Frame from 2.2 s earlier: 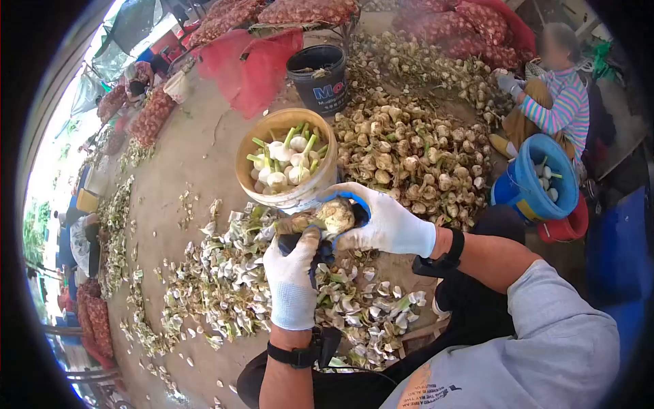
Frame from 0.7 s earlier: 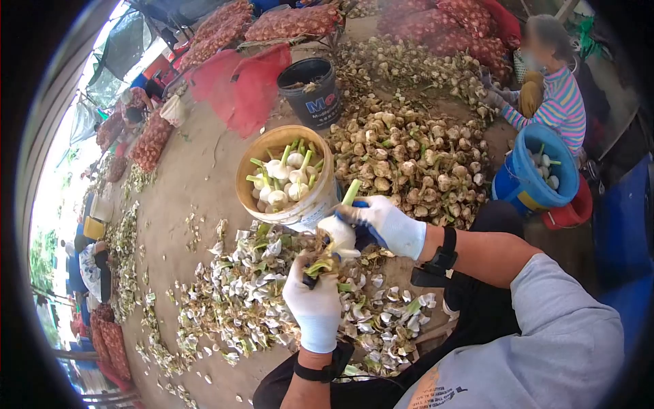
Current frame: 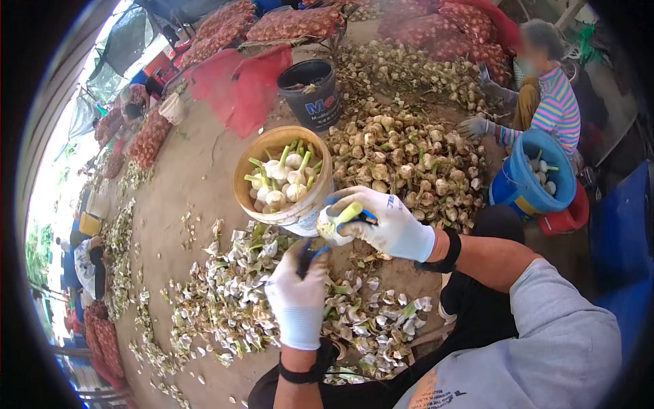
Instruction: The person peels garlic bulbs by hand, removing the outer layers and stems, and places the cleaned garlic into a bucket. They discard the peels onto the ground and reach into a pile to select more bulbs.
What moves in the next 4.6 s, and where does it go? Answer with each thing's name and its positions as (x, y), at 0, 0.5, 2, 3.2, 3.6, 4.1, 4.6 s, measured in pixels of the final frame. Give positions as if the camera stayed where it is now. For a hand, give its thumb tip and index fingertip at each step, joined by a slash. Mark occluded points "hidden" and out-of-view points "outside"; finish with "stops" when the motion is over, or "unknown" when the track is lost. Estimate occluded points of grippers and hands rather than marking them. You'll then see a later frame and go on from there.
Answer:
garlic bulb with green stem: (333, 224) (329, 231) (334, 232) (404, 223) (463, 165) (459, 165) (546, 173)
small blue-handled knife: (315, 254) (327, 260) (271, 276) hidden (268, 224) (209, 281) (241, 266)
left hand: (323, 252)/(305, 243) (334, 256)/(325, 258) (258, 254)/(259, 251) (346, 241)/(317, 221) (274, 229)/(271, 221) (220, 280)/(204, 293) (245, 268)/(240, 265)
right hand: (344, 229)/(336, 208) (344, 248)/(332, 233) (355, 209)/(332, 207) (413, 204)/(399, 210) (479, 153)/(458, 153) (474, 153)/(460, 152) (477, 145)/(467, 154)

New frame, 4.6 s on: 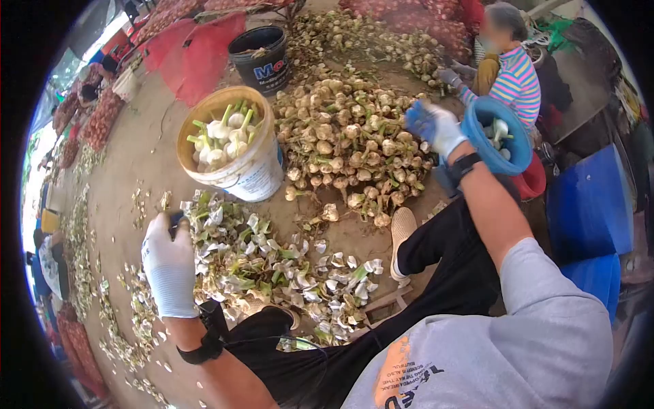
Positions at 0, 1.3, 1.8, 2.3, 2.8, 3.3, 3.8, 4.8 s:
garlic bulb with green stem: (330, 213) (287, 195) (274, 165) (269, 194) (273, 176) (270, 167) (282, 154) (266, 189)
small blue-handled knife: (175, 219) (289, 227) (279, 215) (256, 222) (253, 231) (250, 241) (252, 233) (255, 217)
left hand: (178, 220)/(174, 218) (288, 232)/(280, 226) (279, 220)/(268, 220) (238, 187)/(241, 195) (265, 199)/(255, 191) (246, 196)/(242, 188) (241, 200)/(235, 192) (260, 219)/(253, 202)
right hand: (423, 99)/(413, 108) (303, 225)/(277, 189) (275, 199)/(262, 153) (276, 220)/(252, 170) (283, 147)/(263, 170) (286, 147)/(265, 165) (285, 137)/(274, 144) (277, 208)/(264, 185)

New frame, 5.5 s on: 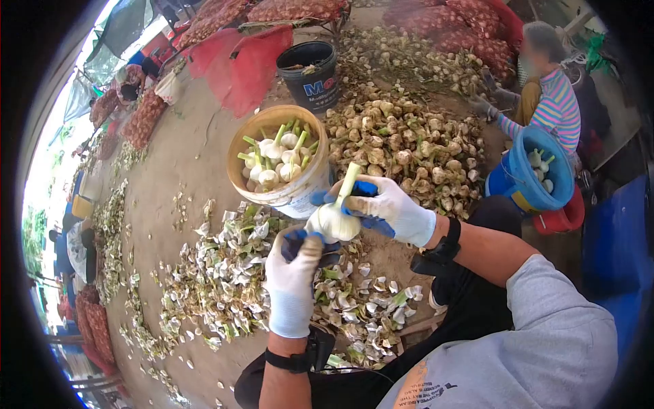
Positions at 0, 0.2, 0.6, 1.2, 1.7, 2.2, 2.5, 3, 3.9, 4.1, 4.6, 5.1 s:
garlic bulb with green stem: (336, 221) (327, 217) (327, 215) (328, 226) (346, 215) (438, 136) (555, 135) hidden hidden hidden hidden hidden
garlic bulb with green stem: hidden hidden hidden hidden hidden (447, 250) (447, 250) (431, 245) (363, 225) (361, 228) (343, 196) (329, 211)
small blue-handled knife: (325, 259) (319, 249) (316, 255) (331, 262) (255, 275) (236, 259) (226, 249) (211, 235) (353, 263) (345, 258) (337, 247) (317, 263)
left hand: (315, 233)/(311, 228) (329, 246)/(316, 244) (309, 235)/(301, 239) (332, 261)/(326, 249) (240, 238)/(247, 240) (196, 238)/(188, 227) (159, 247)/(146, 243) (225, 234)/(224, 237) (349, 266)/(343, 251) (347, 261)/(340, 253) (340, 248)/(330, 253) (310, 226)/(311, 228)
right hand: (346, 200)/(329, 192) (334, 210)/(329, 208) (347, 197)/(332, 194) (345, 206)/(334, 202) (370, 192)/(349, 186) (462, 129)/(450, 132) (557, 142)/(551, 132) (431, 240)/(433, 239) (366, 241)/(350, 211) (365, 257)/(337, 221) (340, 234)/(324, 186) (332, 238)/(318, 196)

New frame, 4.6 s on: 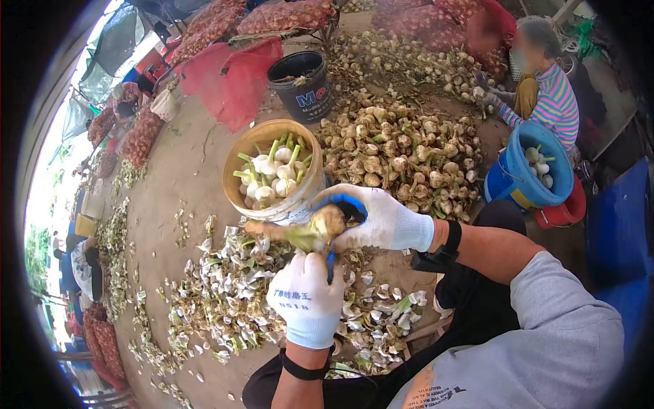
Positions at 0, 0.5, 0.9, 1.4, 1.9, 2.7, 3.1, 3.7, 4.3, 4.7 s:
garlic bulb with green stem: (327, 222) (316, 236) (319, 230) (321, 227) (356, 177) (326, 238) (322, 246) (318, 239) (327, 233) (358, 207)
small blue-handled knife: (331, 265) (312, 281) (308, 285) (302, 291) (228, 291) (315, 259) (319, 264) (314, 269) (312, 268) (266, 267)
left hand: (334, 265)/(324, 271) (303, 245)/(305, 246) (305, 250)/(300, 239) (282, 253)/(288, 246) (211, 265)/(208, 255) (321, 255)/(314, 246) (325, 266)/(318, 254) (292, 248)/(302, 245) (298, 249)/(296, 251) (253, 255)/(246, 243)
right hand: (332, 252)/(314, 205) (325, 257)/(309, 215) (328, 214)/(315, 214) (333, 208)/(318, 205) (349, 166)/(345, 168) (337, 252)/(319, 222) (338, 256)/(325, 238) (334, 214)/(321, 207) (342, 203)/(327, 205) (372, 177)/(354, 182)

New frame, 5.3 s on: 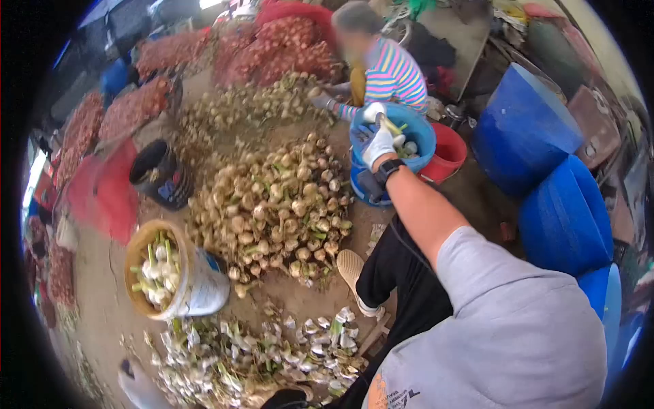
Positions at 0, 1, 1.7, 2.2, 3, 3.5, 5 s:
garlic bulb with green stem: hidden (252, 306) (196, 300) (196, 316) (194, 316) (194, 309) (202, 295)
small blue-handled knife: hidden (220, 347) (198, 331) (212, 342) (201, 352) (194, 352) hidden
left hand: (126, 358)/(123, 358) (221, 348)/(205, 336) (179, 320)/(183, 315) (219, 340)/(203, 339) (167, 336)/(182, 329) (193, 333)/(184, 326) (174, 370)/(159, 368)
right hand: (378, 114)/(365, 117) (252, 298)/(254, 291) (204, 318)/(187, 294) (208, 331)/(176, 307) (206, 334)/(176, 302) (186, 286)/(185, 302) (189, 288)/(190, 282)

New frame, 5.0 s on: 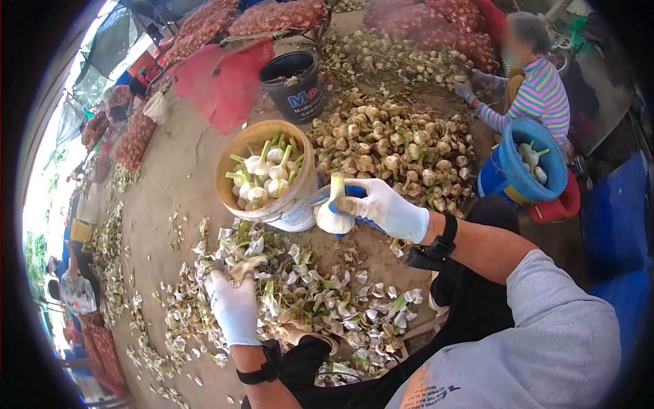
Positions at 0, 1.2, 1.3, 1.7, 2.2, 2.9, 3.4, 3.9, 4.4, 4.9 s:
garlic bulb with green stem: (335, 216) (320, 232) (320, 231) (314, 236) (337, 207) (404, 164) (546, 161) hidden hidden hidden
unpeeled garlic bulb: hidden hidden hidden hidden hidden hidden hidden hidden (392, 267) (318, 244)
small blue-handled knife: hidden (312, 271) (318, 270) (304, 272) (233, 280) (195, 278) (248, 249) (282, 260) (303, 283) (324, 272)
left hand: (237, 276)/(218, 266) (291, 251)/(302, 248) (296, 250)/(305, 247) (306, 260)/(297, 260) (224, 258)/(218, 243) (200, 274)/(195, 278) (254, 246)/(250, 242) (284, 263)/(272, 265) (299, 285)/(290, 285) (323, 279)/(309, 270)
right hand: (333, 203)/(324, 196) (329, 209)/(308, 208) (331, 206)/(308, 203) (320, 220)/(318, 219) (354, 183)/(336, 191) (424, 151)/(406, 154) (503, 134)/(497, 139) (418, 234)/(418, 231) (393, 264)/(396, 257) (309, 223)/(315, 232)

